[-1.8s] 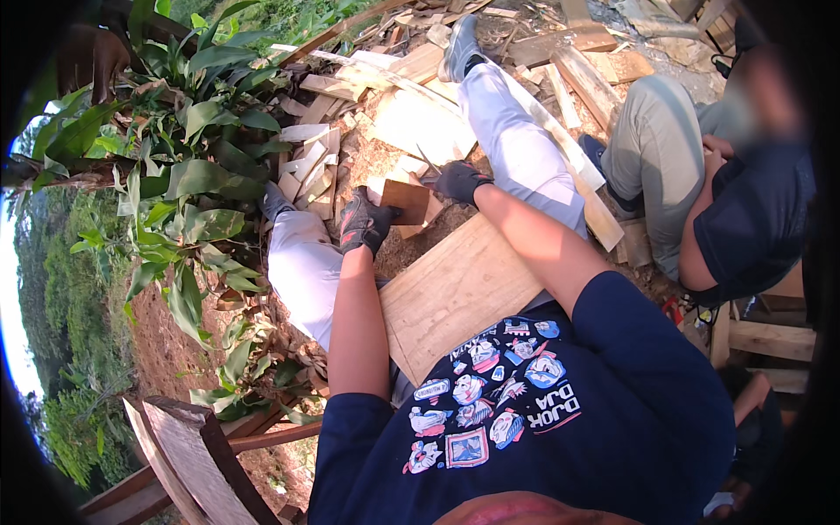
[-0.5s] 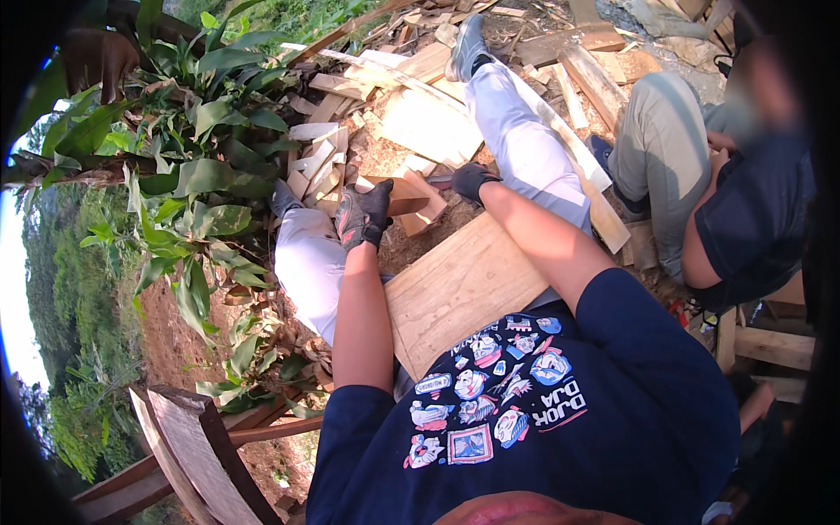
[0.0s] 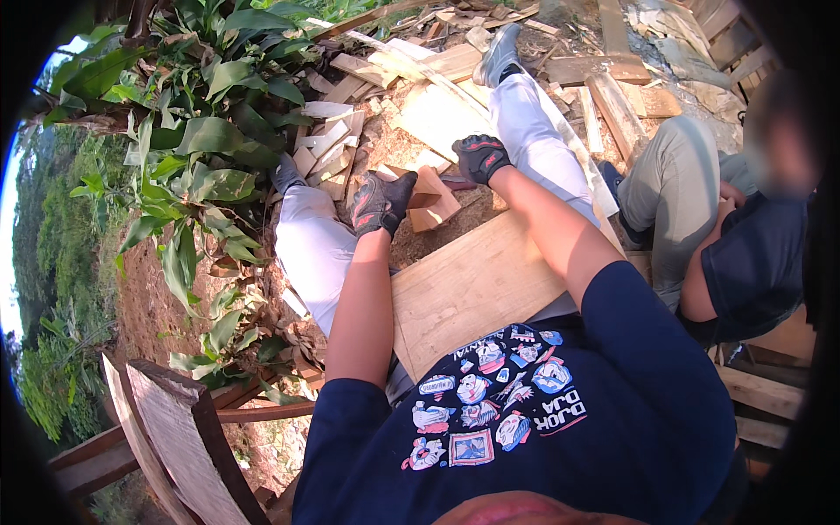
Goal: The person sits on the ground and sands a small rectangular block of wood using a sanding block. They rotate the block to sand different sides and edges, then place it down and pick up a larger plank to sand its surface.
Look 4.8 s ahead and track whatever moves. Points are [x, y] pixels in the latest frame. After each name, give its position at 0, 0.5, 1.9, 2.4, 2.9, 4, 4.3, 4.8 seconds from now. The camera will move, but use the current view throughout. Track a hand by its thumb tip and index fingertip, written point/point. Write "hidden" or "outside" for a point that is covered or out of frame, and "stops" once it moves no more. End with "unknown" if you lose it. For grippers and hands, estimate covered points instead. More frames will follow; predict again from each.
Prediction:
small reddish-brown wood block: [409, 192] [406, 194] [426, 190] [422, 194] [410, 184] [415, 195] [413, 194] [429, 198]
folded piece of sandpaper: [457, 182] [455, 183] [467, 155] [426, 164] [411, 169] [411, 170] [412, 161] [464, 142]
left hand: [412, 176]/[382, 186] [419, 179]/[380, 187] [423, 205]/[390, 178] [417, 204]/[391, 182] [419, 199]/[391, 185] [426, 188]/[395, 187] [425, 178]/[394, 187] [444, 203]/[405, 181]
right hand: [459, 161]/[462, 152] [460, 168]/[464, 162] [475, 150]/[481, 149] [416, 163]/[442, 160] [419, 191]/[413, 170] [421, 178]/[405, 163] [423, 181]/[410, 164] [489, 173]/[472, 149]

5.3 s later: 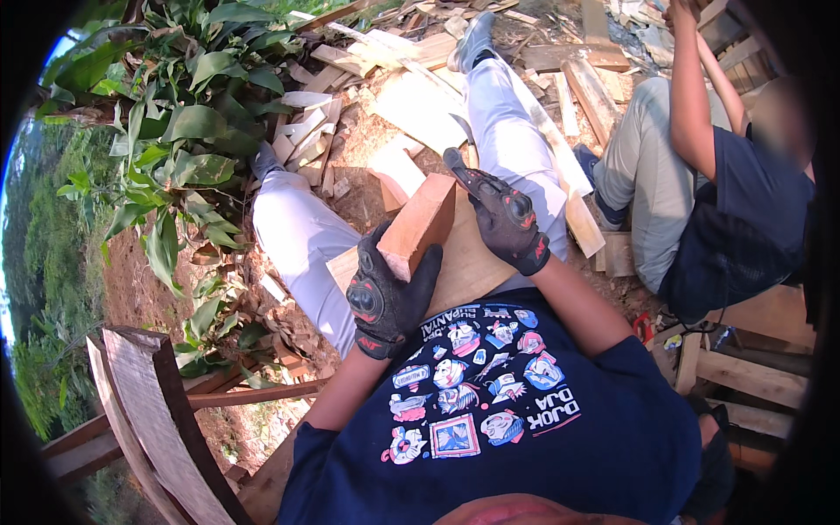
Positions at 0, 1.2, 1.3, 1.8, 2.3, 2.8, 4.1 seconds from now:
small reddish-brown wood block: [419, 224] [411, 227] [414, 223] [409, 225] [398, 236] [392, 239] [407, 226]
folded piece of sandpaper: [454, 163] [423, 186] [436, 175] [426, 172] [411, 201] [412, 207] [425, 159]
left hand: [435, 253]/[384, 225] [429, 251]/[376, 235] [428, 250]/[378, 236] [425, 251]/[372, 237] stops
right hand: [478, 197]/[465, 172] [458, 208]/[426, 188] [459, 205]/[432, 182] [456, 199]/[428, 174] [448, 215]/[417, 196] [449, 226]/[416, 208] [453, 199]/[421, 175]

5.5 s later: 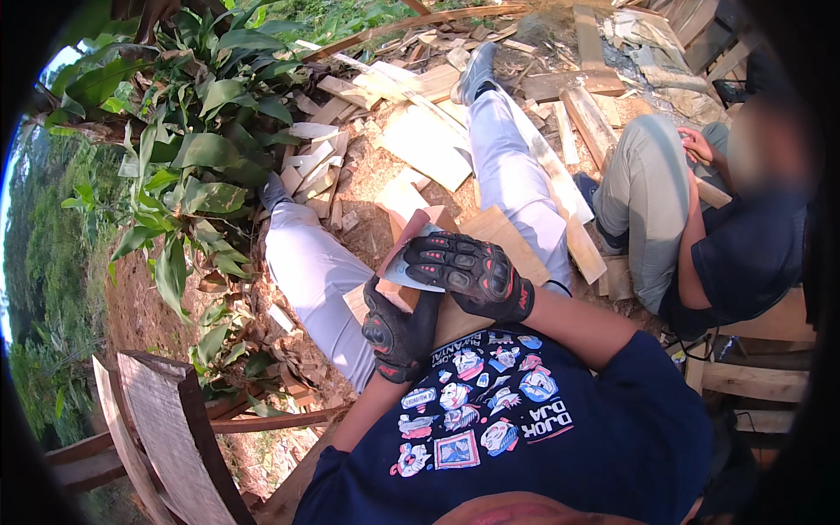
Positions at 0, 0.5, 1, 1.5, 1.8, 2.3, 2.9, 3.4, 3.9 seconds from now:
small reddish-brown wood block: [404, 278] [411, 265] [405, 272] [399, 284] [403, 278] [410, 267] [423, 257] [447, 265] [435, 262]
folded piece of sandpaper: [409, 255] [424, 224] [414, 235] [401, 239] [407, 230] [420, 215] [453, 206] [475, 209] [453, 224]
left hand: [435, 282]/[384, 269] [434, 279]/[382, 264] [433, 282]/[383, 269] [428, 284]/[379, 270] [431, 283]/[379, 269] [434, 278]/[386, 266] [411, 255]/[388, 222] [482, 312]/[437, 237] [455, 288]/[413, 240]
right hand: [454, 272]/[415, 259] [457, 255]/[422, 239] [452, 257]/[418, 248] [432, 271]/[403, 253] [439, 258]/[405, 245] [450, 244]/[416, 224] [470, 212]/[460, 199] [488, 219]/[485, 206] [483, 244]/[467, 224]

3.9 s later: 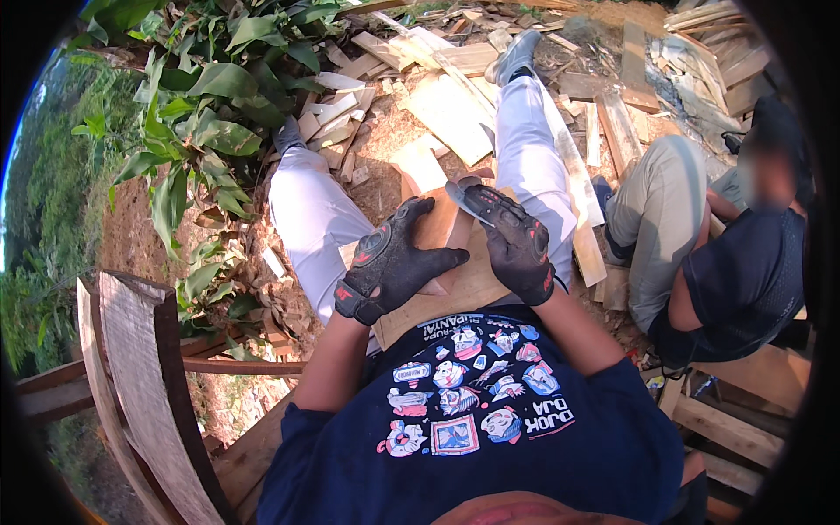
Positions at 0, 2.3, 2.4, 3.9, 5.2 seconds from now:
small reddish-brown wood block: [441, 230] [445, 270] [448, 265] [451, 272] [454, 253]
folded piece of sandpaper: [466, 196] [439, 218] [447, 205] [439, 212] [453, 185]
left hand: [457, 260]/[421, 205] [445, 303]/[425, 282] stops
right hand: [493, 222]/[480, 198] [483, 232]/[449, 217] [487, 222]/[451, 208] [480, 231]/[440, 221] [480, 226]/[446, 216]

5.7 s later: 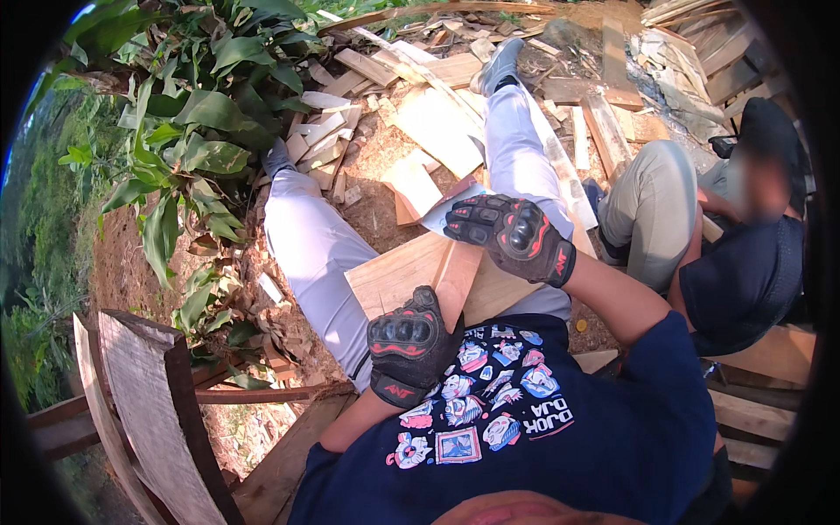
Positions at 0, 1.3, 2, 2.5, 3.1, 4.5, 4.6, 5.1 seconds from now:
small reddish-brown wood block: [455, 276] [458, 271] [456, 294] [450, 273] [460, 279] [465, 289] [471, 291] [470, 266]
folded piece of sandpaper: [450, 209] [457, 200] [446, 242] [468, 207] [447, 224] [432, 250] [442, 260] [446, 231]
left hand: [456, 317]/[432, 307] [457, 314]/[434, 302] [457, 308]/[435, 300] [457, 301]/[432, 266] [472, 307]/[436, 269] [476, 303]/[462, 272] [470, 302]/[459, 279] [488, 285]/[466, 267]
right hand: [481, 242]/[450, 233] [483, 245]/[452, 234] [479, 263]/[445, 257] [498, 240]/[472, 225] [482, 261]/[461, 241] [479, 270]/[469, 254] [481, 271]/[469, 255] [477, 239]/[469, 232]

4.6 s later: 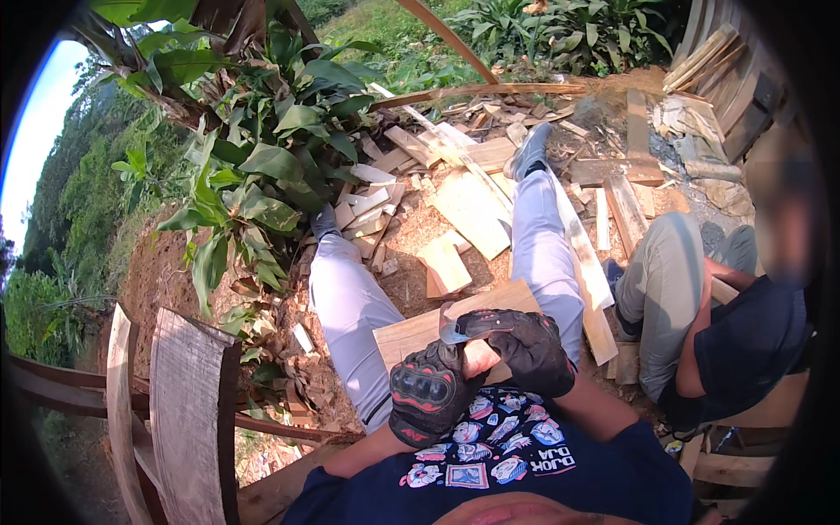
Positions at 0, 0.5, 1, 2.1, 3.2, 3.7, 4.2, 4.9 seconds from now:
small reddish-brown wood block: [478, 356] [478, 334] [462, 337] [481, 341] [479, 320] [498, 303] [488, 292] [491, 301]
folded piece of sandpaper: [454, 327] [459, 303] [456, 308] [476, 309] [475, 287] [497, 276] [481, 263] [482, 275]
left hand: [477, 365]/[468, 344] [491, 350]/[474, 334] [477, 351]/[463, 344] [492, 355]/[470, 343] [491, 332]/[474, 308] [502, 313]/[483, 298] [499, 303]/[473, 293] [500, 310]/[478, 296]
right hand: [487, 338]/[478, 325] [485, 311]/[479, 305] [475, 341]/[465, 315] [488, 321]/[481, 308] [485, 296]/[483, 288] [506, 282]/[507, 276] [499, 267]/[491, 264] [502, 281]/[494, 275]

